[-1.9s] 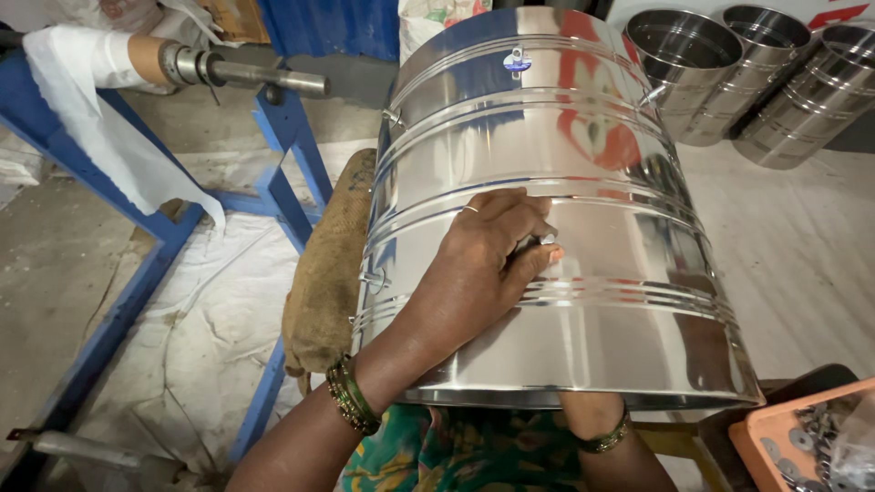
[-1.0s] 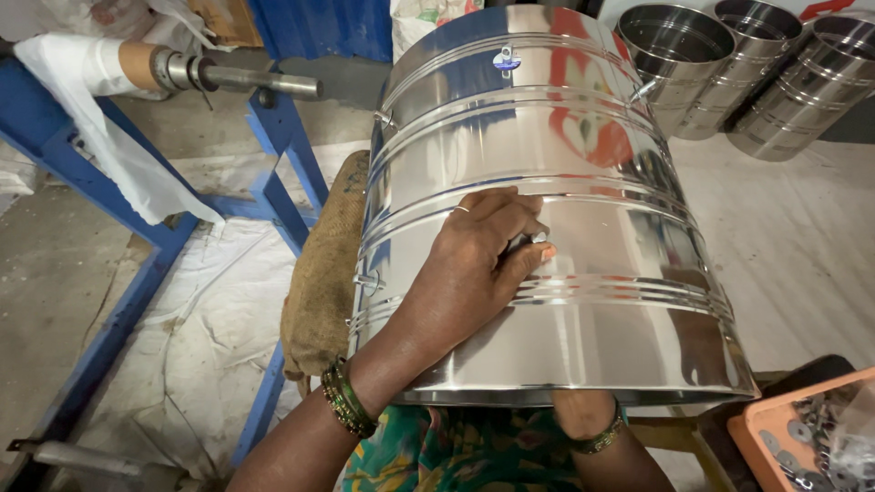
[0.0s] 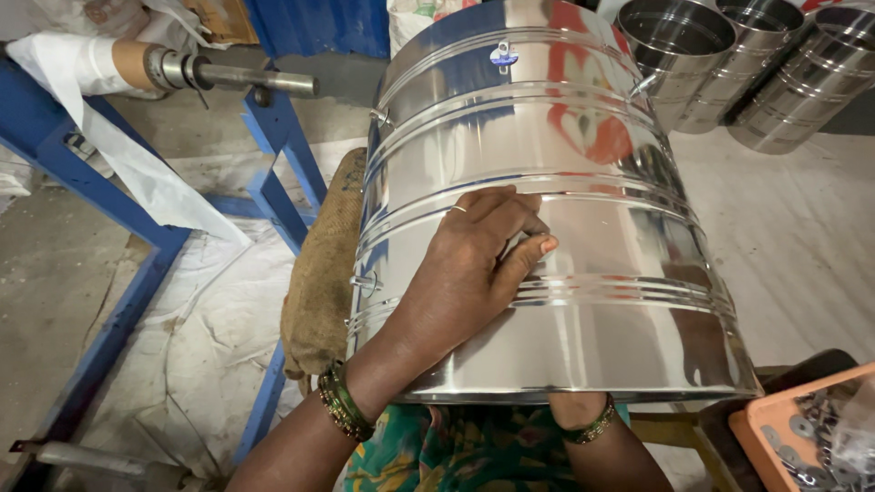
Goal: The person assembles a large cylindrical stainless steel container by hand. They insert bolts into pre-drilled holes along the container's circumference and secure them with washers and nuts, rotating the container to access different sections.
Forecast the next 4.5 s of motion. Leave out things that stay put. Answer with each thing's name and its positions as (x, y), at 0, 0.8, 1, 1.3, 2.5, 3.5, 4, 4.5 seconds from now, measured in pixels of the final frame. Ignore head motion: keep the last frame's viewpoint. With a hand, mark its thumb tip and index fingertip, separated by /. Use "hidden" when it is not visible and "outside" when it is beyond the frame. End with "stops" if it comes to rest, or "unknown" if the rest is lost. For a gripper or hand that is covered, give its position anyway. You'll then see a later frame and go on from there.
large stainless steel container: (543, 206) (542, 205) (540, 205) (538, 203) (528, 214) (523, 216) (536, 210) (519, 207)
steel bolt: hidden hidden hidden hidden (491, 244) (437, 217) (396, 236) (329, 249)
left hand: (549, 247)/(536, 236) (543, 247)/(529, 217) (543, 246)/(534, 232) (545, 241)/(532, 233) (495, 254)/(490, 237) (450, 220)/(445, 212) (400, 235)/(398, 229) (320, 250)/(332, 238)

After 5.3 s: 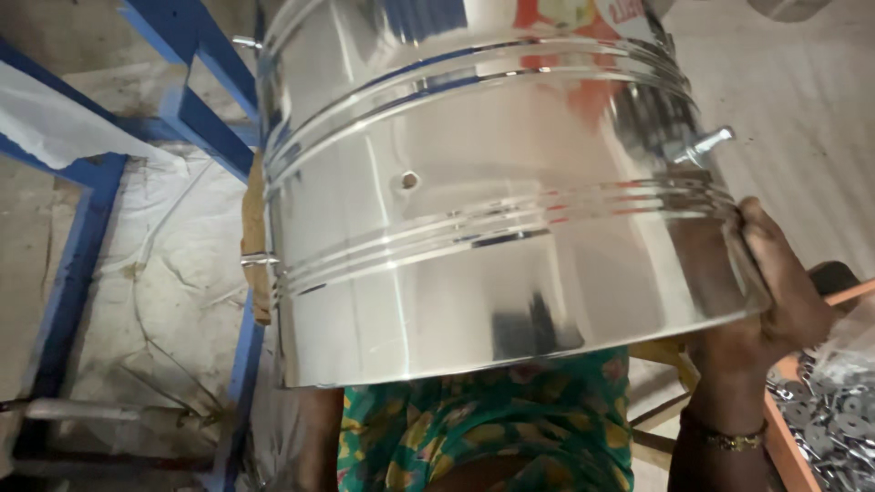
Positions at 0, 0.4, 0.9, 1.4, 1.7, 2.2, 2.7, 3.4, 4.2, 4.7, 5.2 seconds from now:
large stainless steel container: (485, 171) (488, 160) (533, 169) (573, 155) (563, 152) (541, 160) (488, 213) (519, 206) (536, 220) (424, 186) (415, 172)
left hand: (316, 345)/(316, 325) (318, 335)/(319, 320) (310, 310)/(296, 272) (330, 302)/(320, 233) (324, 307)/(312, 237) (300, 328)/(283, 256) (287, 349)/(270, 315) outside/(460, 278) (513, 382)/(507, 212) (268, 281)/(273, 256) (240, 276)/(250, 262)
right hand: (723, 248)/(750, 228) (735, 259)/(756, 240) (760, 257)/(769, 242) (754, 294)/(752, 299) (743, 280)/(752, 281) (722, 336)/(729, 334) (654, 358)/(669, 347) (683, 339)/(735, 308) (652, 339)/(701, 294) (723, 375)/(748, 331) (730, 365)/(738, 349)

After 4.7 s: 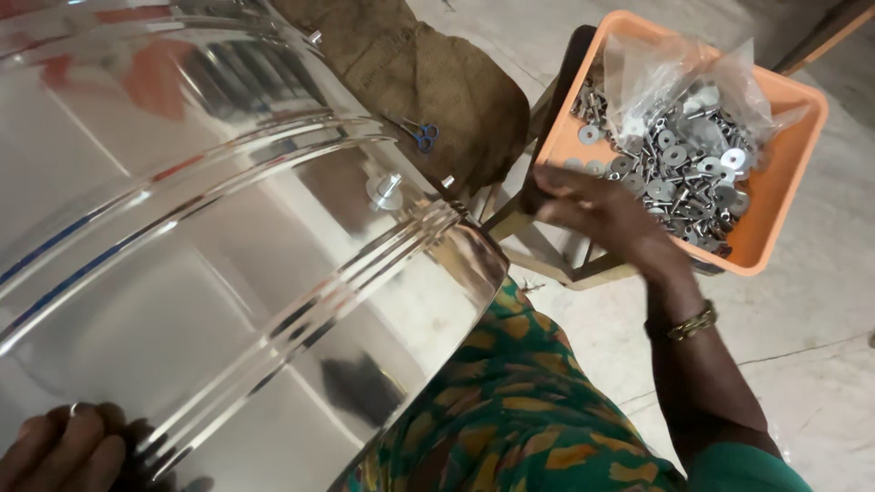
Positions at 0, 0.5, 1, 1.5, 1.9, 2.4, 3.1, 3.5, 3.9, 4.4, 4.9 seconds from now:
large stainless steel container: (219, 246) (210, 237) (205, 236) (204, 232) (207, 238) (209, 238) (148, 278) outside outside outside outside
flat metal washer: hidden hidden hidden (573, 160) (577, 163) (582, 156) (571, 112) (257, 245) (172, 341) (106, 403) (114, 402)
left hand: (125, 452)/(112, 428) (105, 465)/(102, 447) (84, 451)/(79, 441) (99, 446)/(74, 461) (105, 464)/(87, 463) (104, 484)/(88, 466) (183, 461)/(120, 399) (42, 481)/outside outside (104, 488)/(67, 435) (111, 483)/(70, 431)
right hand: (544, 223)/(541, 171) (573, 195)/(571, 177) (586, 157)/(598, 148) (574, 172)/(587, 162) (564, 186)/(583, 170) (591, 148)/(590, 160) (584, 114)/(583, 114) (277, 230)/(251, 208) (165, 331)/(150, 319) (164, 279)/(67, 295) (79, 369)/outside

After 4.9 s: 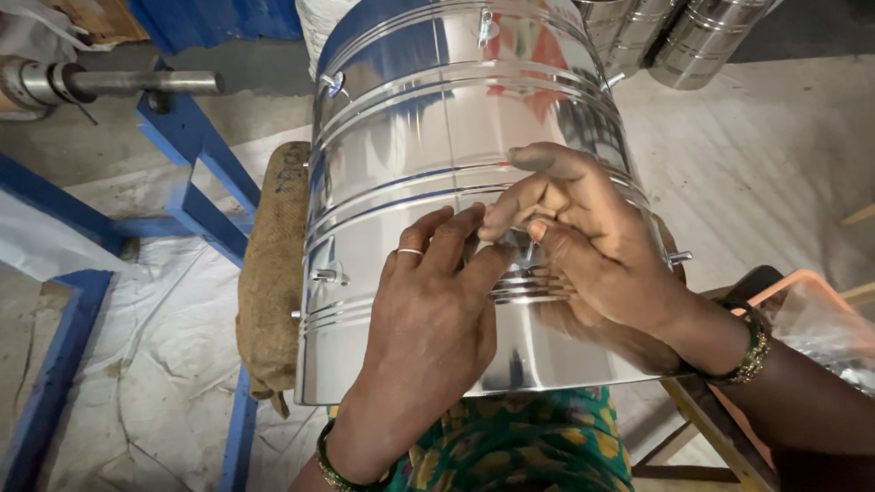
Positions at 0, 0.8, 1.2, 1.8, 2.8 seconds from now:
steel bolt: (530, 247) (529, 235) (517, 261) (529, 248) (529, 248)
left hand: (473, 295)/(503, 251) (476, 290)/(503, 247) (472, 293)/(499, 245) (480, 295)/(503, 238) (493, 292)/(515, 225)
right hand: (537, 225)/(516, 158) (533, 224)/(516, 144) (538, 245)/(517, 177) (558, 299)/(541, 271) (579, 263)/(541, 243)

